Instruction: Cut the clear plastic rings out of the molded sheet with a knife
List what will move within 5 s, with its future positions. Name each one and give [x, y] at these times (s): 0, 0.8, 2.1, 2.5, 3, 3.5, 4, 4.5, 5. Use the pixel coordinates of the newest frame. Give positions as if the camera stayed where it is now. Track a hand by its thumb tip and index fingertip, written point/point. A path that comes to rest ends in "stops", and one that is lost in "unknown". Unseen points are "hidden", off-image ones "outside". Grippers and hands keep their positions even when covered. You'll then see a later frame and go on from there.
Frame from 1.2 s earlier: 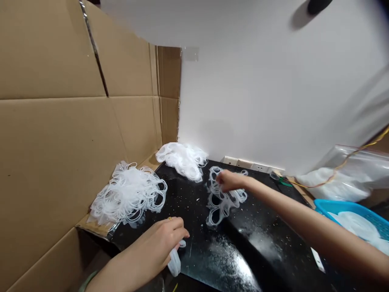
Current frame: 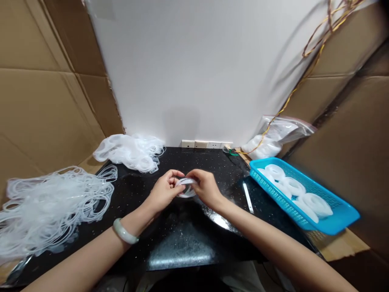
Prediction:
bunch of clear plastic rings: [187, 187] [194, 196] [206, 191] [203, 189] [203, 189] [203, 188] [201, 187] [203, 185] [206, 184]
left hand: [186, 188]/[183, 178] [191, 186]/[188, 183] [199, 188]/[197, 186] [198, 179]/[196, 180] [207, 184]/[204, 184] [206, 182]/[205, 183] [204, 172]/[202, 173] [202, 179]/[199, 178] [200, 181]/[195, 179]
right hand: [192, 185]/[185, 180] [202, 192]/[200, 191] [218, 179]/[217, 179] [221, 177]/[220, 178] [221, 178]/[220, 179] [222, 178]/[220, 178] [224, 174]/[222, 175] [227, 169]/[225, 170] [229, 165]/[227, 166]

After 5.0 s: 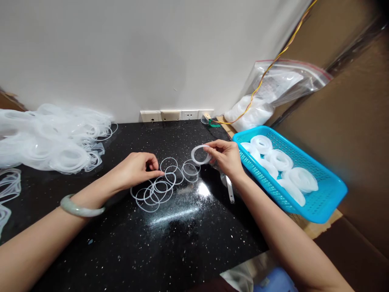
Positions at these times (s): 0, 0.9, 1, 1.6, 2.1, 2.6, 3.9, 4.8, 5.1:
bunch of clear plastic rings: [173, 178] [172, 176] [172, 177] [171, 176] [170, 174] [171, 175] [180, 175] [184, 173] [183, 174]
single clear plastic ring: hidden hidden hidden hidden hidden hidden [207, 173] [212, 195] [212, 195]
left hand: [164, 175]/[157, 173] [153, 166]/[147, 168] [151, 164]/[145, 166] [143, 165]/[141, 166] [147, 172]/[142, 173] [153, 168]/[148, 169] [207, 157]/[206, 157] [206, 157]/[205, 159] [203, 162]/[199, 164]
right hand: [204, 148]/[202, 148] [210, 144]/[208, 144] [209, 144]/[208, 144] [208, 146]/[206, 147] [213, 142]/[210, 141] [211, 152]/[208, 153] [220, 168]/[218, 169] [227, 179]/[225, 182] [228, 180]/[228, 184]

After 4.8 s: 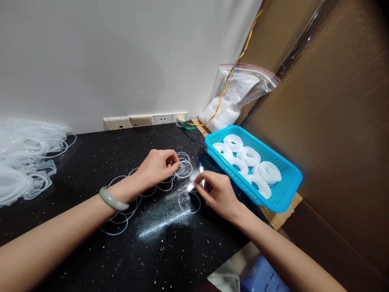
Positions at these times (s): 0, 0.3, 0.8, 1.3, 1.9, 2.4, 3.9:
bunch of clear plastic rings: [155, 185] [153, 187] [151, 186] [150, 185] [146, 187] [142, 188] [125, 199]
left hand: [178, 164]/[178, 166] [175, 170]/[172, 173] [163, 172]/[160, 175] [155, 169]/[154, 170] [152, 169]/[154, 171] [128, 173]/[127, 171] [98, 224]/[97, 216]
right hand: [199, 185]/[197, 188] [198, 186]/[199, 191] [194, 193]/[193, 193] [187, 165]/[186, 165] [188, 154]/[187, 156] [189, 155]/[188, 157] [183, 153]/[181, 153]

